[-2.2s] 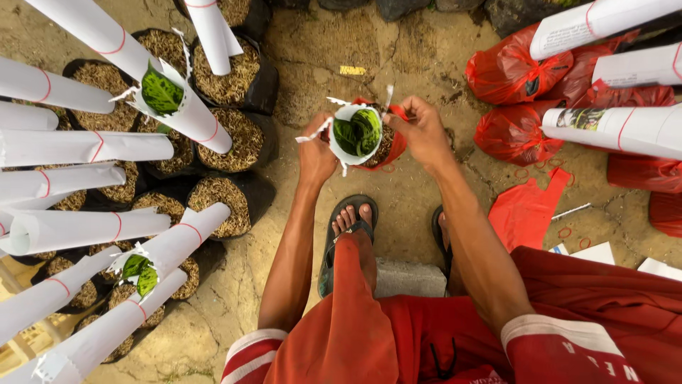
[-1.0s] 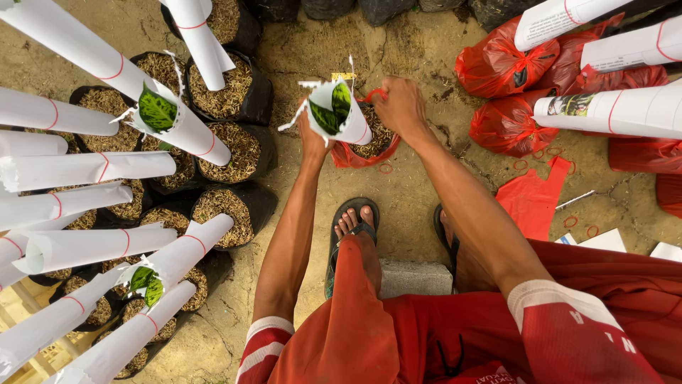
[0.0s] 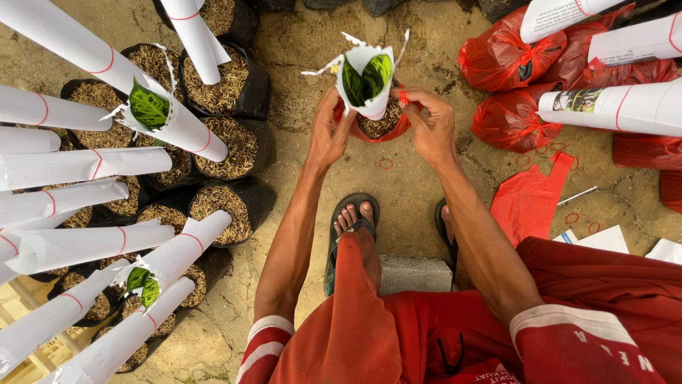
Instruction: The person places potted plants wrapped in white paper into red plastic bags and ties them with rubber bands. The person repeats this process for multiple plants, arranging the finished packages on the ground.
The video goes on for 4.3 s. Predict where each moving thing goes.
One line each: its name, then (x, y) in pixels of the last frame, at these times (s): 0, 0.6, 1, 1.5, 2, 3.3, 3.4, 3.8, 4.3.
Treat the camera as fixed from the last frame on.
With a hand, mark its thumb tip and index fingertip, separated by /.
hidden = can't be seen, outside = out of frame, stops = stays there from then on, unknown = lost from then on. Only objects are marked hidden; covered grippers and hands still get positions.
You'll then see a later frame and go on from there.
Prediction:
potted plant wrapped in white paper: (371, 96) (361, 135) (396, 124) (371, 129) (372, 126) (351, 127) (356, 123) (366, 109) (365, 139)
red plastic bag: (384, 130) (390, 148) (373, 159) (392, 151) (379, 158) (368, 152) (372, 156) (367, 157) (373, 160)
left hand: (353, 108)/(357, 94) (371, 123)/(371, 111) (367, 124)/(360, 126) (351, 171)/(315, 115) (376, 181)/(359, 106) (362, 167)/(350, 125) (352, 155)/(342, 126) (345, 122)/(349, 118) (362, 129)/(363, 121)
right hand: (402, 104)/(398, 96) (387, 125)/(383, 121) (408, 131)/(401, 123) (403, 157)/(413, 126) (381, 180)/(394, 100) (378, 155)/(386, 119) (384, 138)/(394, 127) (389, 122)/(395, 125) (389, 124)/(393, 118)

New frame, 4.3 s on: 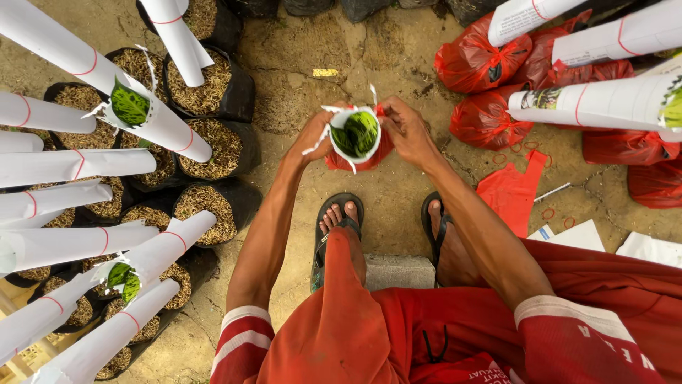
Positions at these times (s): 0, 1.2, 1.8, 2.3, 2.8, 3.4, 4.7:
potted plant wrapped in white paper: (356, 135) (362, 168) (360, 181) (375, 195) (375, 196) (363, 157) (346, 136)
red plastic bag: (364, 156) (382, 183) (369, 156) (354, 121) (357, 120) (381, 138) (373, 147)
left hand: (352, 126)/(353, 118) (358, 151)/(348, 102) (370, 150)/(370, 119) (368, 148)/(362, 121) (367, 160)/(361, 145) (369, 124)/(366, 125) (343, 140)/(344, 118)
right hand: (379, 120)/(383, 114) (367, 162)/(361, 149) (363, 155)/(363, 154) (372, 138)/(379, 138) (376, 153)/(375, 160) (370, 120)/(374, 125) (380, 134)/(385, 126)

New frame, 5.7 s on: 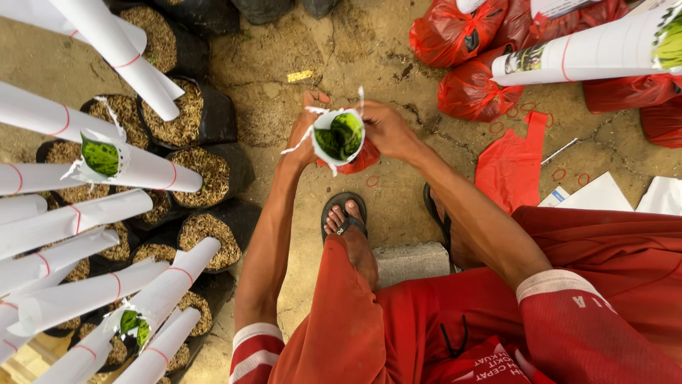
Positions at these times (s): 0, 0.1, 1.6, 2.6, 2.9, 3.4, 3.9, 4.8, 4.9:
potted plant wrapped in white paper: (341, 137) (340, 144) (377, 196) (376, 197) (372, 199) (367, 196) (370, 185) (352, 138) (353, 136)
red plastic bag: (359, 158) (363, 159) (345, 133) (345, 136) (347, 139) (347, 137) (348, 137) (344, 161) (343, 159)
left hand: (339, 124)/(324, 102) (339, 124)/(324, 102) (365, 154)/(346, 145) (363, 159)/(355, 148) (363, 163)/(356, 156) (360, 157)/(352, 153) (354, 152)/(355, 150) (341, 134)/(338, 116) (344, 135)/(340, 116)
right hand: (355, 128)/(346, 125) (352, 132)/(343, 128) (372, 151)/(371, 148) (375, 154)/(372, 155) (370, 156)/(371, 163) (370, 154)/(367, 159) (364, 144)/(362, 151) (350, 124)/(348, 127) (350, 126)/(349, 128)

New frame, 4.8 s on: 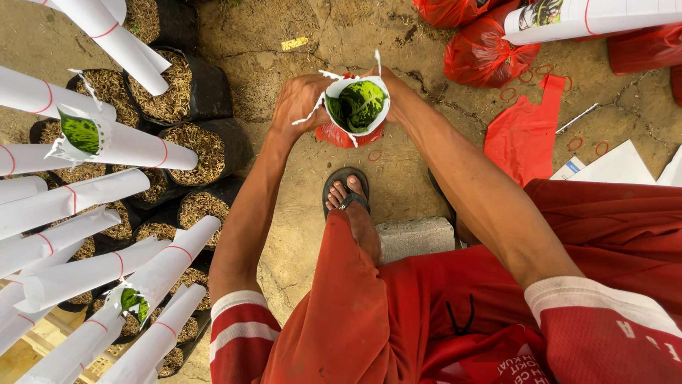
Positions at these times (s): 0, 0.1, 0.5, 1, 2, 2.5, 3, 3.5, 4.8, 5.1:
potted plant wrapped in white paper: (355, 109) (355, 107) (341, 120) (341, 131) (337, 125) (327, 105) outside outside stops
red plastic bag: (347, 134) (347, 132) (363, 135) (363, 117) (352, 101) (347, 119) outside outside stops
red plastic bag: (523, 135) (523, 135) (523, 135) (523, 135) (523, 135) (523, 135) (523, 135) (527, 122) (324, 109) (311, 129)
red plastic bag: hidden hidden hidden hidden hidden hidden hidden (526, 127) (328, 112) (367, 108)
left hand: (341, 105)/(337, 85) (344, 107)/(339, 86) (341, 102)/(339, 98) (341, 112)/(341, 103) (329, 102)/(331, 102) (315, 123)/(306, 105) (332, 129)/(331, 123) (364, 118)/(362, 120) (338, 108)/(319, 127) (293, 96)/(291, 118)
right hand: (352, 94)/(350, 98) (352, 96)/(351, 98) (347, 103)/(348, 101) (351, 99)/(350, 105) (362, 111)/(362, 104) (340, 151)/(359, 80) outside (500, 116)/(509, 119) (342, 133)/(346, 122) (383, 95)/(391, 99)

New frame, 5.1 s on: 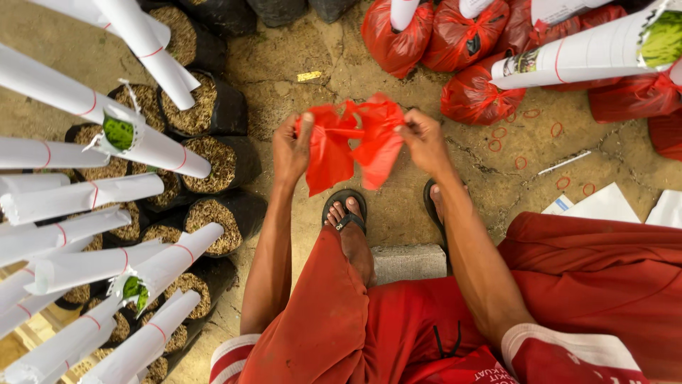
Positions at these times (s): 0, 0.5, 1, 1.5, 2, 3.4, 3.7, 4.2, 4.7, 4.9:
potted plant wrapped in white paper: (173, 156) (173, 156) (173, 156) (173, 156) (173, 156) (193, 168) (236, 138) (360, 90) (383, 103) (366, 91)
red plastic bag: (328, 147) (337, 117) (359, 125) (378, 133) (350, 143) (353, 155) (365, 146) (345, 162) (317, 149) (330, 165)
red plastic bag: (378, 139) (440, 141) stops
left hand: (316, 118)/(311, 137) (353, 127)/(350, 131) (335, 132)/(321, 151) (364, 143)/(352, 135) (335, 139)/(333, 125) (355, 193)/(348, 189) (348, 181)/(341, 178) (351, 168)/(322, 145) (347, 173)/(321, 139) (352, 183)/(321, 138)
right hand: (395, 128)/(401, 132) (355, 147)/(360, 139) (394, 121)/(392, 117) (386, 129)/(387, 135) (369, 141)/(379, 126) (246, 170)/(261, 176) (299, 148)/(301, 151) (401, 121)/(394, 122) (423, 131)/(417, 133) (403, 131)/(409, 133)

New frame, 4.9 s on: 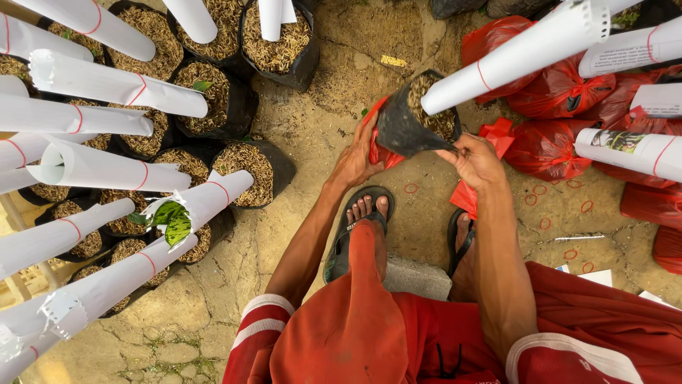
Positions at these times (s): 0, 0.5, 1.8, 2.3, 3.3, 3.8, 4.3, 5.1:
potted plant wrapped in white paper: (458, 87) (412, 91) (400, 99) (430, 147) (400, 83) (419, 91) (428, 151) (427, 143)
red plastic bag: (382, 144) (375, 142) (377, 147) (405, 117) (372, 115) (383, 107) (387, 111) (389, 149)
left hand: (382, 169)/(373, 112) (386, 159)/(357, 103) (344, 123)/(354, 131) (374, 108)/(361, 96) (343, 73)/(348, 90) (377, 78)/(388, 61) (386, 117)/(383, 85) (371, 111)/(361, 88)
right hand: (455, 140)/(462, 145) (432, 135)/(441, 143) (431, 116)/(430, 119) (443, 112)/(455, 93) (421, 106)/(419, 87) (434, 106)/(437, 92) (438, 119)/(439, 123) (417, 139)/(422, 114)

